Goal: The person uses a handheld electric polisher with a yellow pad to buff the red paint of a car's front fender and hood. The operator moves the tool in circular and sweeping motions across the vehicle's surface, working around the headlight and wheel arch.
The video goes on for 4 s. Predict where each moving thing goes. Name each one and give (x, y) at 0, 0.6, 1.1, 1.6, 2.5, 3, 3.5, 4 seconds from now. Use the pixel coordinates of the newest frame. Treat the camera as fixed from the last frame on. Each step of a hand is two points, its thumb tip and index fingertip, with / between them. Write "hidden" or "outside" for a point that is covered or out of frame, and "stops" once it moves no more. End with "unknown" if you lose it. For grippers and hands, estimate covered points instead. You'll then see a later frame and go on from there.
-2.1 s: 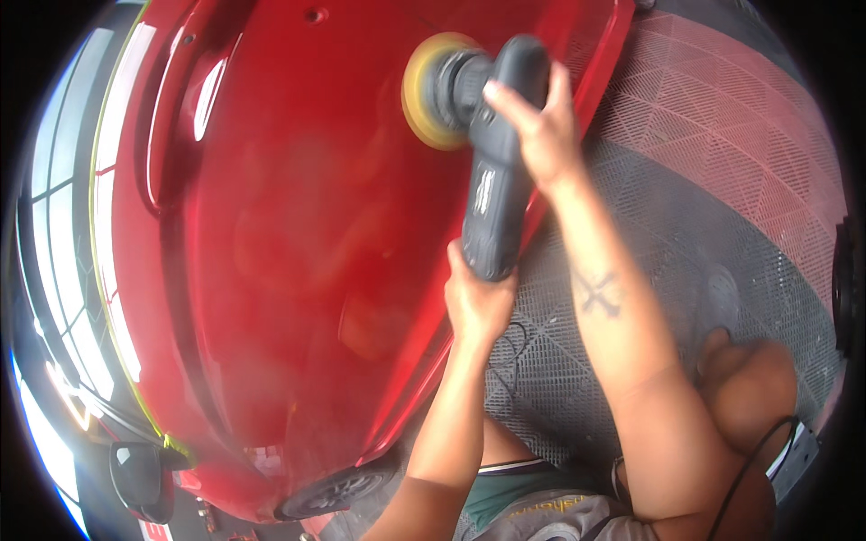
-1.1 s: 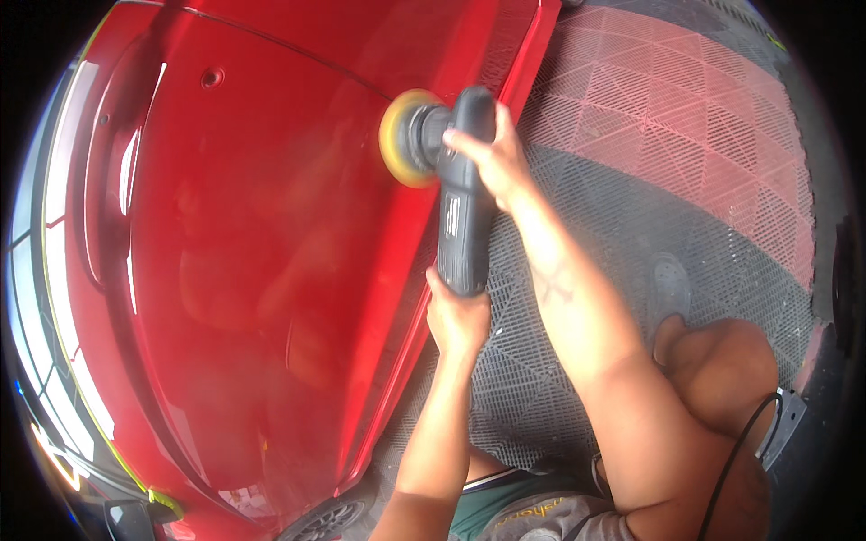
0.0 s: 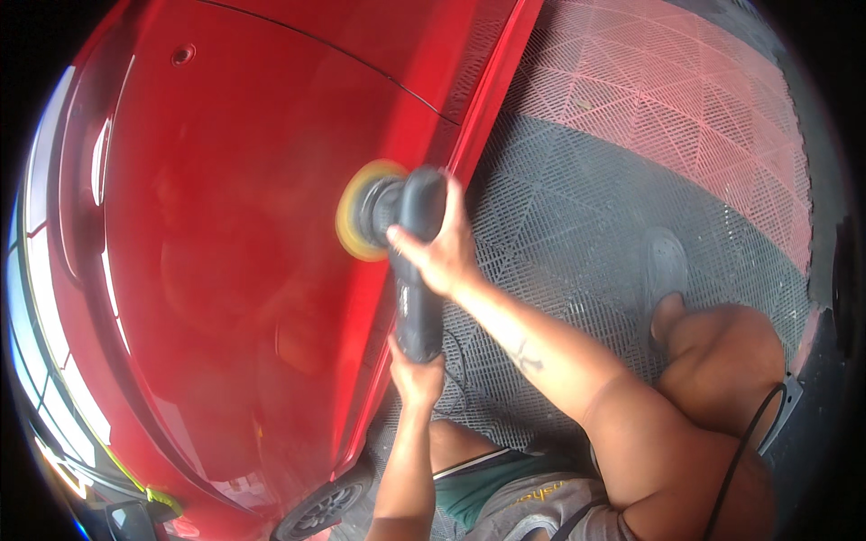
grey electric polisher with yellow pad: (410, 246) (425, 229) (383, 251) (393, 218) (369, 200) (321, 214) (363, 92) (218, 291)
left hand: (441, 349)/(398, 330) (447, 334)/(404, 312) (400, 365)/(358, 340) (408, 334)/(369, 313) (407, 319)/(357, 303) (407, 328)/(350, 312) (417, 234)/(359, 214) (386, 363)/(332, 345)
right hand: (389, 232)/(442, 171) (408, 207)/(458, 158) (368, 240)/(419, 177) (383, 198)/(430, 144) (339, 186)/(402, 109) (292, 229)/(350, 116) (321, 27)/outside (203, 345)/(191, 196)

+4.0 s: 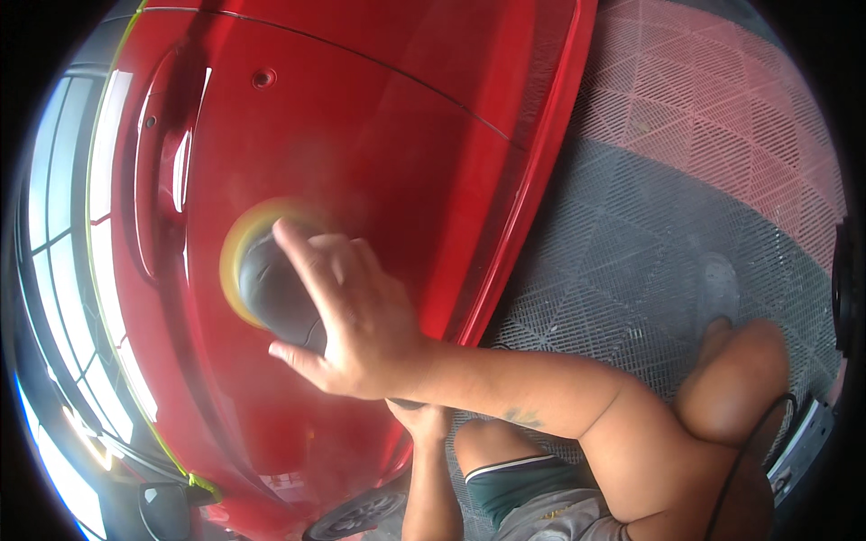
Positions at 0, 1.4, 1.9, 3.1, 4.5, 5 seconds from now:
grey electric polisher with yellow pad: (300, 298) (343, 292) (468, 211) (501, 239) (529, 243) (469, 318)
left hand: (452, 375)/(401, 354) (457, 373)/(410, 354) (483, 323)/(445, 304) (514, 346)/(475, 321) (521, 345)/(496, 318) (472, 408)/(446, 387)
right hand: (286, 345)/(288, 215) (334, 323)/(357, 214) (451, 177)/(482, 154) (482, 216)/(517, 187) (515, 207)/(528, 193) (444, 310)/(485, 281)

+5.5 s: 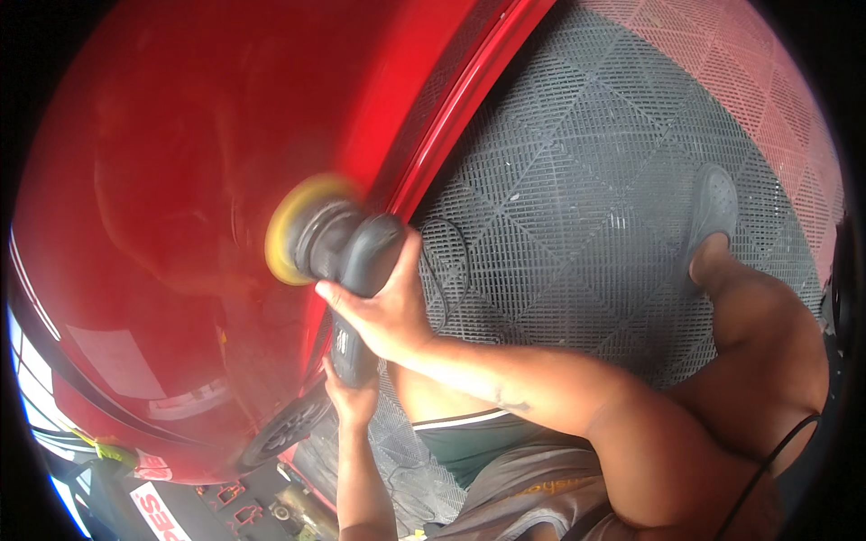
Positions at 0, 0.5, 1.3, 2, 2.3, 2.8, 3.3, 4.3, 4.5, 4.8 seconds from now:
grey electric polisher with yellow pad: (352, 270) (502, 102) (476, 146) (534, 41) (445, 110) (377, 223) outside (450, 96) (436, 115) (415, 157)
left hand: (377, 370)/(328, 346) (447, 239)/(419, 199) (439, 268)/(408, 240) (494, 175)/(463, 141) (442, 261)/(393, 229) (396, 333)/(358, 305) (502, 165)/(462, 127) (448, 255)/(399, 218) (438, 268)/(391, 232) (421, 296)/(380, 263)
right hand: (322, 287)/(381, 229) (507, 59)/(511, 47) (485, 110)/(501, 93) outside/(547, 3) (435, 75)/(479, 52) (353, 220)/(412, 167) outside (433, 51)/(490, 40) (418, 74)/(479, 55) (395, 133)/(459, 100)

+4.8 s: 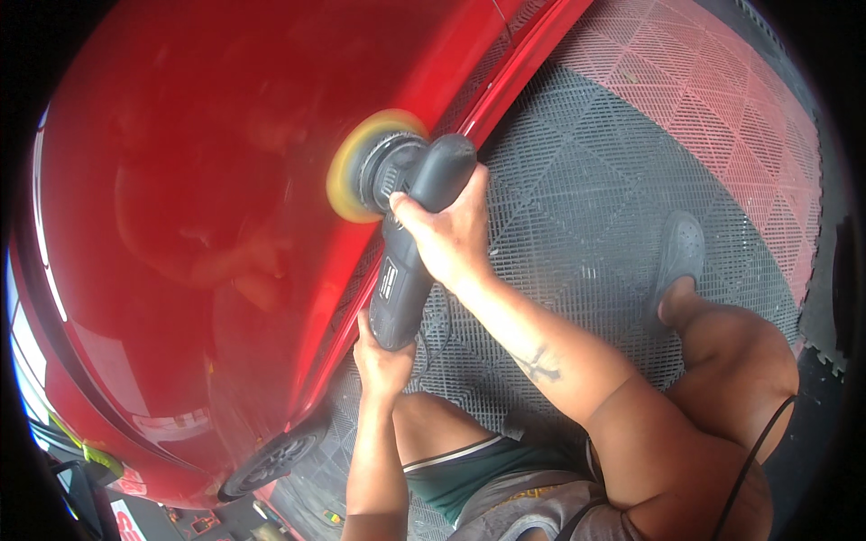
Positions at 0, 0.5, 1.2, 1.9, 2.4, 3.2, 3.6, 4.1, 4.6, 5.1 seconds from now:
grey electric polisher with yellow pad: (409, 216) (404, 240) outside (404, 180) outside (485, 144) (484, 172) (449, 227) (558, 68) (489, 153)
left hand: (408, 338)/(373, 307) (405, 355)/(375, 327) (554, 122)/(508, 90) (415, 310)/(371, 281) (501, 137)/(466, 109) (446, 272)/(407, 234) (439, 289)/(411, 252) (410, 330)/(382, 299) (521, 171)/(493, 146) (454, 290)/(420, 254)
right hand: (395, 197)/(449, 169) (388, 226)/(440, 192) outside (396, 140)/(455, 105) outside (488, 105)/(514, 97) (496, 137)/(510, 122) (459, 200)/(480, 176) (568, 32)/(558, 38) (493, 105)/(512, 85)

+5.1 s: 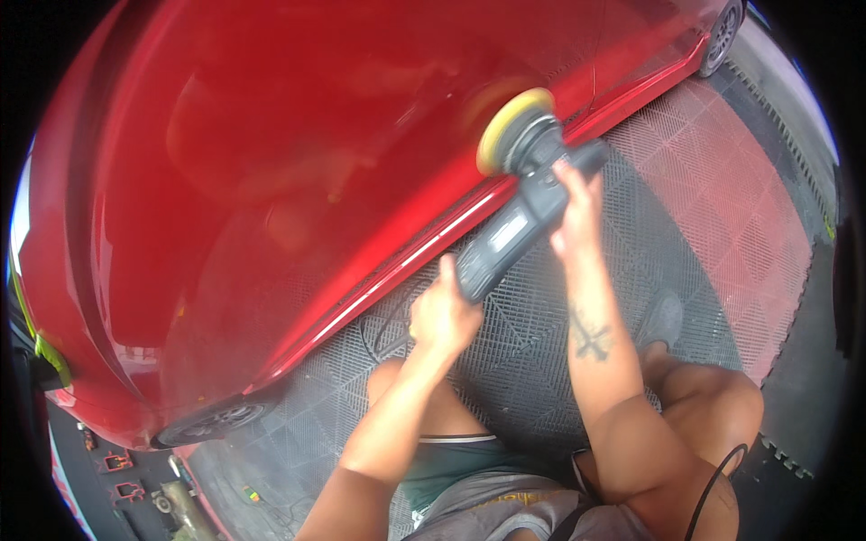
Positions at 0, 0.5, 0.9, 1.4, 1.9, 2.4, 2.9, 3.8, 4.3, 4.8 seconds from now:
grey electric polisher with yellow pad: (536, 197) (341, 292) (456, 165) (569, 88) outside outside outside (466, 73) (348, 184) (556, 29)
left hand: (466, 302)/(447, 262) (341, 371)/(316, 343) (418, 290)/(389, 259) (505, 229)/(481, 190) (558, 176)/(514, 127) (560, 183)/(517, 141) (601, 173)/(557, 135) (542, 263)/(475, 227) (458, 285)/(417, 258) (586, 191)/(479, 127)
right hand: (556, 162)/(569, 150) (308, 338)/(371, 254) (449, 139)/(512, 99) (584, 46)/(611, 40) outside unknown

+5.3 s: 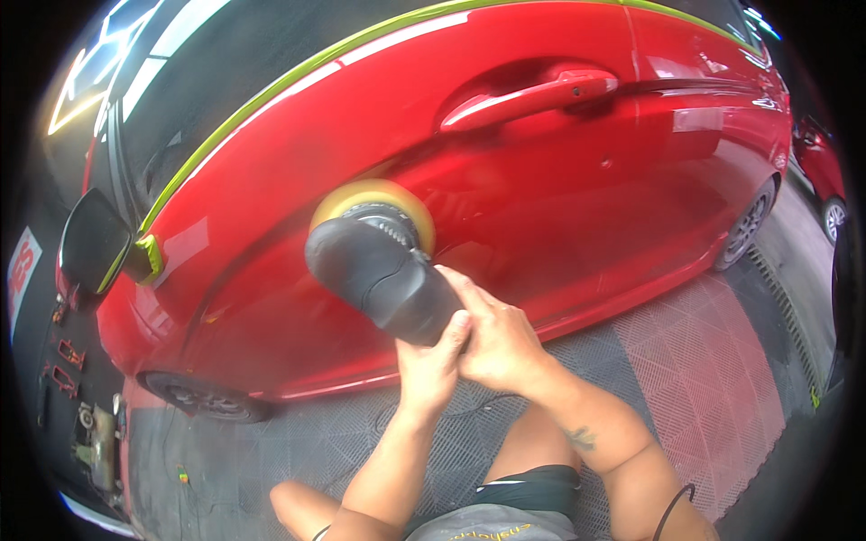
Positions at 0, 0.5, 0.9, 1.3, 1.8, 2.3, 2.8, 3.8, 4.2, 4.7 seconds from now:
grey electric polisher with yellow pad: (387, 277) (508, 224) (387, 264) (265, 334) (257, 346) (275, 331) (246, 378) (307, 325) (414, 285) (365, 323)
left hand: (474, 312)/(449, 281) (579, 265)/(534, 234) (462, 304)/(424, 271) (308, 353)/(297, 327) (297, 365)/(294, 338) (311, 367)/(301, 340) (270, 383)/(270, 362) (304, 404)/(297, 340) (394, 381)/(382, 343) (351, 406)/(342, 361)
right hand: (453, 344)/(448, 264) (541, 297)/(547, 226) (429, 338)/(427, 262) (319, 379)/(288, 320) (319, 393)/(283, 334) (332, 391)/(304, 335) (301, 399)/(268, 356) (287, 378)/(343, 343) (371, 319)/(439, 288) (326, 345)/(402, 338)

